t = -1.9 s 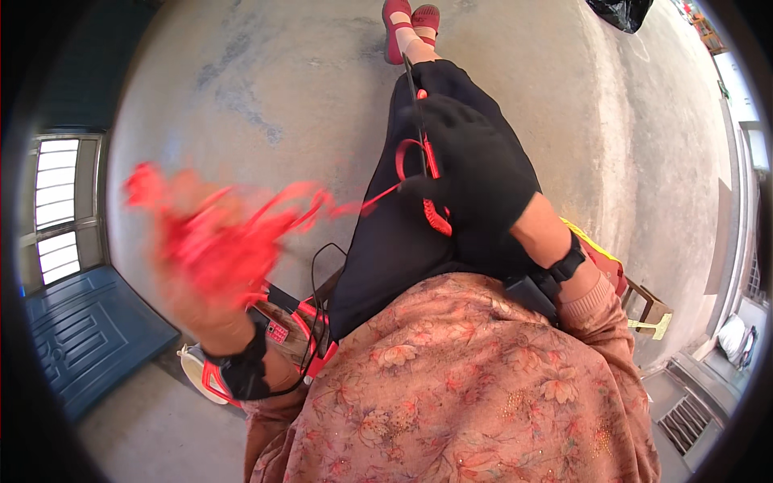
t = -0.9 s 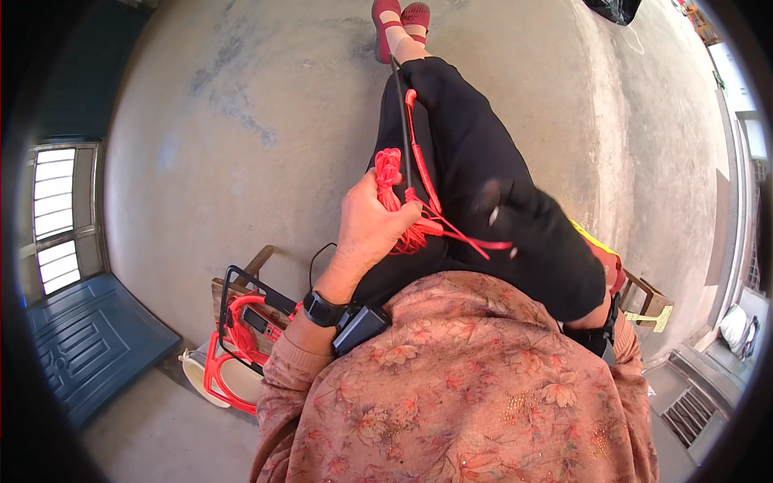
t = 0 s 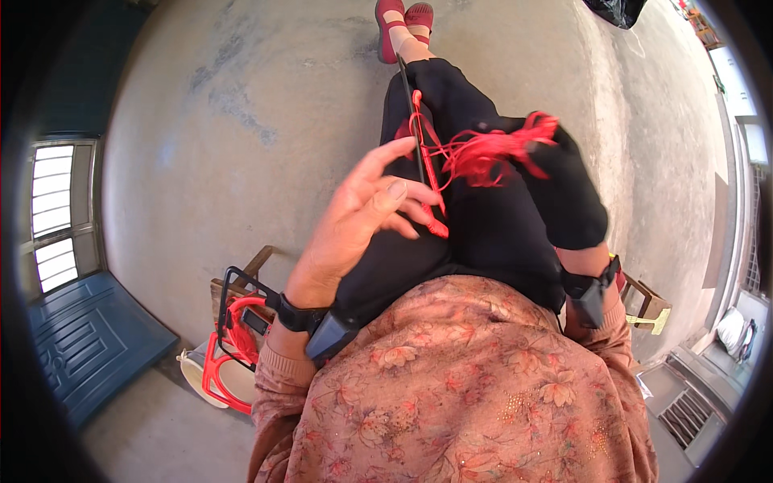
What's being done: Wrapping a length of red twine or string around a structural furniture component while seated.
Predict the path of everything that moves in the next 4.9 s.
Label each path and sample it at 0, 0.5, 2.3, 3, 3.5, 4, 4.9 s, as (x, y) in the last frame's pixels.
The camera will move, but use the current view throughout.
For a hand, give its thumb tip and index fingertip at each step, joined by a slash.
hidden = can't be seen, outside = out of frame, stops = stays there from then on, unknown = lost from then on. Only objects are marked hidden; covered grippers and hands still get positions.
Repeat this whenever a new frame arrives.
bundle of red twine: (498, 147) (474, 220) (270, 193) (353, 169) (398, 187) (485, 154) (432, 220)
left hand: (407, 184)/(419, 161) (316, 217)/(349, 208) (243, 167)/(272, 158) (367, 185)/(359, 161) (379, 193)/(383, 180) (391, 179)/(393, 146) (385, 235)/(393, 243)
right hand: (525, 136)/(505, 119) (446, 193)/(442, 188) (464, 135)/(448, 160) (479, 151)/(472, 136) (447, 185)/(441, 174) (505, 161)/(493, 143) (418, 245)/(425, 207)

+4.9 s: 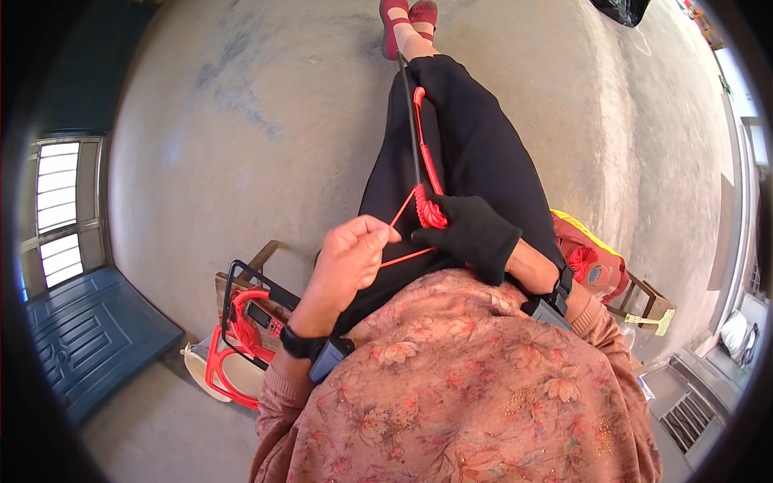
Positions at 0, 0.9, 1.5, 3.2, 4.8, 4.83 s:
bundle of red twine: (432, 214) (435, 225) (479, 219) (198, 214) (410, 209) (408, 209)
left hand: (385, 228)/(393, 237) (415, 176)/(428, 187) (406, 199)/(414, 213) (137, 211)/(154, 188) (432, 198)/(418, 191) (428, 199)/(412, 191)
right hand: (418, 239)/(426, 201) (423, 241)/(425, 204) (463, 200)/(458, 197) (401, 181)/(394, 145) (523, 228)/(520, 230) (530, 243)/(526, 244)

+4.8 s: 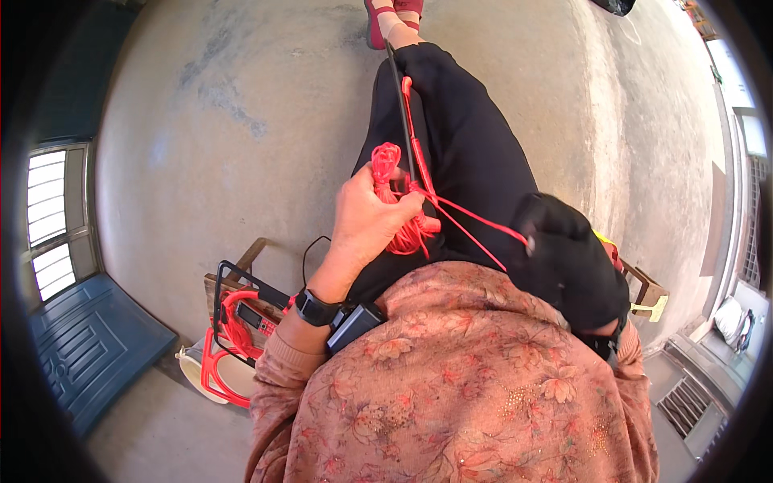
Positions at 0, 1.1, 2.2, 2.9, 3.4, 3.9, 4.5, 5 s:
bundle of red twine: (396, 203) (387, 174) (444, 215) (462, 186) (428, 194) (194, 242) (352, 196) (377, 198)
left hand: (417, 192)/(399, 183) (405, 194)/(402, 181) (299, 261)/(323, 256) (379, 171)/(390, 150) (409, 194)/(410, 189) (117, 224)/(145, 212) (378, 192)/(369, 172) (394, 185)/(381, 165)
right hand: (525, 238)/(521, 239) (437, 187)/(439, 177) (420, 215)/(422, 202) (461, 147)/(462, 148) (431, 178)/(433, 157) (418, 147)/(421, 100) (490, 204)/(473, 191) (511, 177)/(507, 164)

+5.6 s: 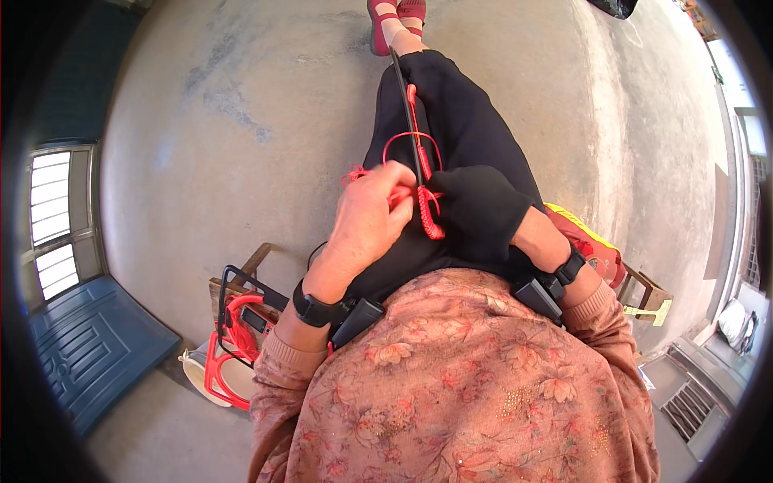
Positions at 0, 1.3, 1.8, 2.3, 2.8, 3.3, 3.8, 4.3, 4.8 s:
bundle of red twine: (386, 187) (452, 206) (548, 263) (431, 209) (558, 172) (442, 203) (431, 199) (331, 205) (189, 242)
left hand: (406, 196)/(407, 182) (348, 215)/(369, 204) (355, 145)/(419, 146) (354, 267)/(366, 273) (357, 250)/(371, 267) (406, 186)/(416, 179) (421, 204)/(415, 196) (264, 170)/(294, 154) (144, 205)/(181, 159)
right hand: (440, 201)/(437, 190) (438, 206)/(440, 201) (519, 262)/(508, 259) (413, 230)/(419, 211) (570, 125)/(549, 126) (432, 176)/(436, 174) (433, 195)/(429, 165) (420, 171)/(433, 108) (473, 154)/(453, 145)

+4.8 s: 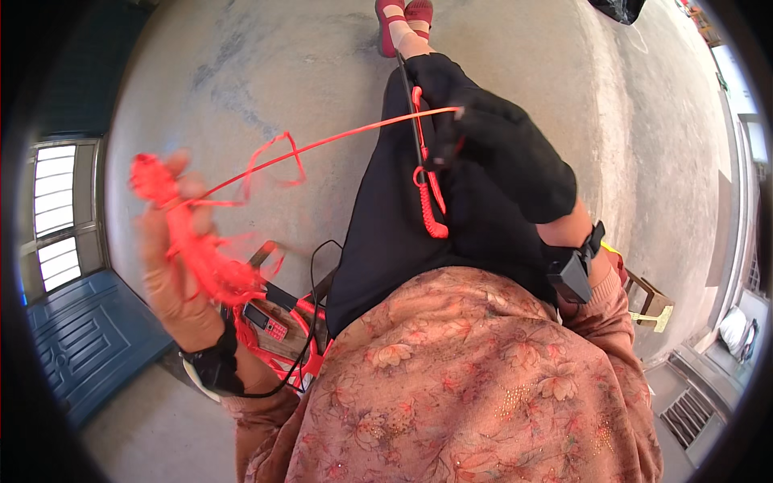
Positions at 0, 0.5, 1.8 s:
bundle of red twine: (193, 235) (414, 197) (595, 267)
left hand: (149, 198)/(187, 154) (432, 211)/(410, 168) (339, 149)/(403, 135)
right hand: (474, 154)/(454, 145) (509, 195)/(496, 209) (556, 209)/(543, 187)

